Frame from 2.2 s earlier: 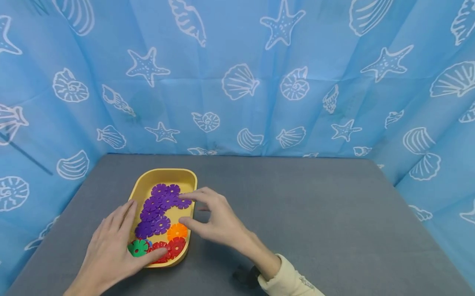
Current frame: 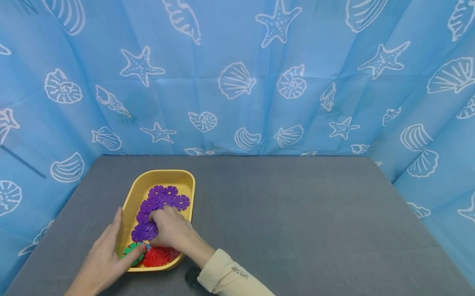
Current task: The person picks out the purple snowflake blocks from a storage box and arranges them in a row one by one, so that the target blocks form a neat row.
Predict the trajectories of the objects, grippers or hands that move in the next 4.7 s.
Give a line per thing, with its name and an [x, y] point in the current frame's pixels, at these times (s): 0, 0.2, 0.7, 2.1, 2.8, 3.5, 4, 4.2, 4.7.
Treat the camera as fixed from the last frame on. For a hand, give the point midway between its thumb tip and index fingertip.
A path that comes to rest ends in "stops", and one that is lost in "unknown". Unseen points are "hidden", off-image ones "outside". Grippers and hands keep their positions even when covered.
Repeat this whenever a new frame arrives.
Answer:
purple snowflake block: [150, 229] [149, 229] [149, 224] [210, 211] [209, 218] stops
right hand: [153, 234] [151, 235] [149, 227] [209, 212] [207, 220] [206, 220] [200, 209] [190, 205] [145, 220]

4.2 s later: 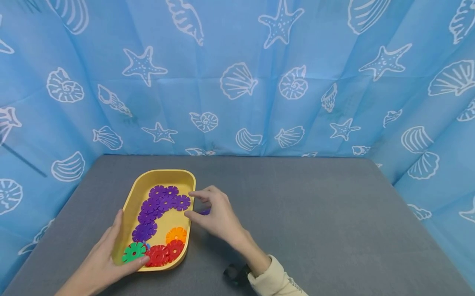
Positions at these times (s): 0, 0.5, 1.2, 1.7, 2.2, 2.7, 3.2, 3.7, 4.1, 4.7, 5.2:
purple snowflake block: [148, 229] [148, 229] [145, 231] [142, 234] [144, 236] [147, 236] [147, 233] [142, 230] [137, 230] [139, 223] [171, 213]
right hand: [191, 205] [146, 219] [141, 237] [145, 232] [145, 240] [150, 241] [150, 239] [143, 233] [136, 234] [140, 225] [173, 216]

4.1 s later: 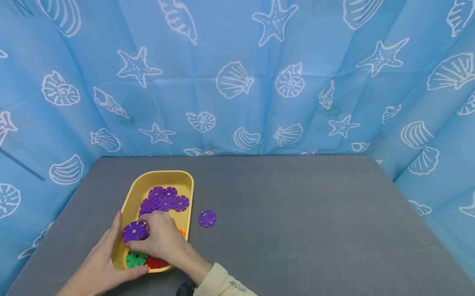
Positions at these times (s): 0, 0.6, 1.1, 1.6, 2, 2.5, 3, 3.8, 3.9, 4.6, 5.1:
purple snowflake block: [134, 232] [136, 225] [168, 214] [205, 206] [221, 213] [227, 215] stops
right hand: [134, 235] [138, 227] [171, 217] [207, 209] [223, 216] [229, 218] [229, 217] [228, 219] [225, 216] [175, 201] [127, 220]

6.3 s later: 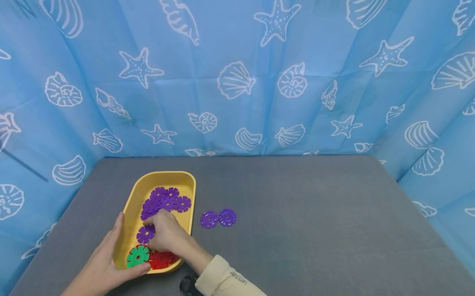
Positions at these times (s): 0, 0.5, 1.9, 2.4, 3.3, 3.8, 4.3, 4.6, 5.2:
purple snowflake block: [146, 234] [146, 237] [148, 234] [146, 229] [153, 217] [184, 213] [217, 215] [234, 213] [247, 214]
right hand: [149, 236] [149, 238] [147, 237] [145, 232] [152, 220] [184, 215] [220, 216] [237, 215] [250, 215]

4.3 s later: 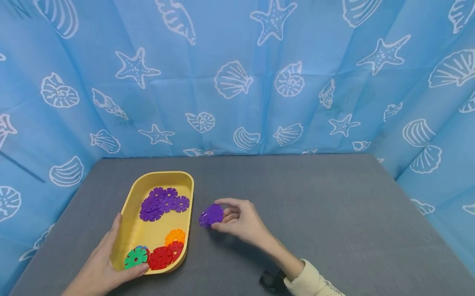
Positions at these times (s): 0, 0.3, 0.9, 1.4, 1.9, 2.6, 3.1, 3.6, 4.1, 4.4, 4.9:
purple snowflake block: [215, 215] [232, 213] [245, 214] stops
purple snowflake block: hidden hidden hidden hidden hidden hidden [152, 205] [154, 206] [152, 208] [149, 209] [148, 214]
right hand: [218, 216] [235, 215] [248, 214] [248, 215] [243, 212] [194, 198] [150, 205] [151, 209] [151, 212] [154, 210] [151, 216]

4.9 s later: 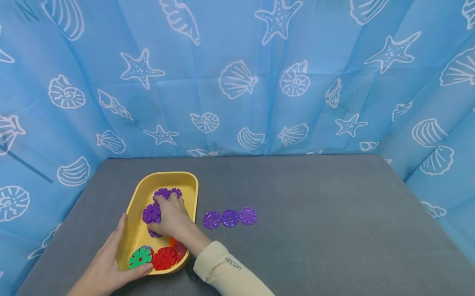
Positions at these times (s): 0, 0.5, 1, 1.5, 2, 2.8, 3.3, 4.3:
purple snowflake block: [152, 214] [151, 217] [151, 220] [151, 222] [145, 216] [160, 214] [199, 213] [262, 213]
right hand: [156, 216] [152, 219] [154, 223] [155, 230] [145, 220] [162, 214] [199, 214] [264, 213]

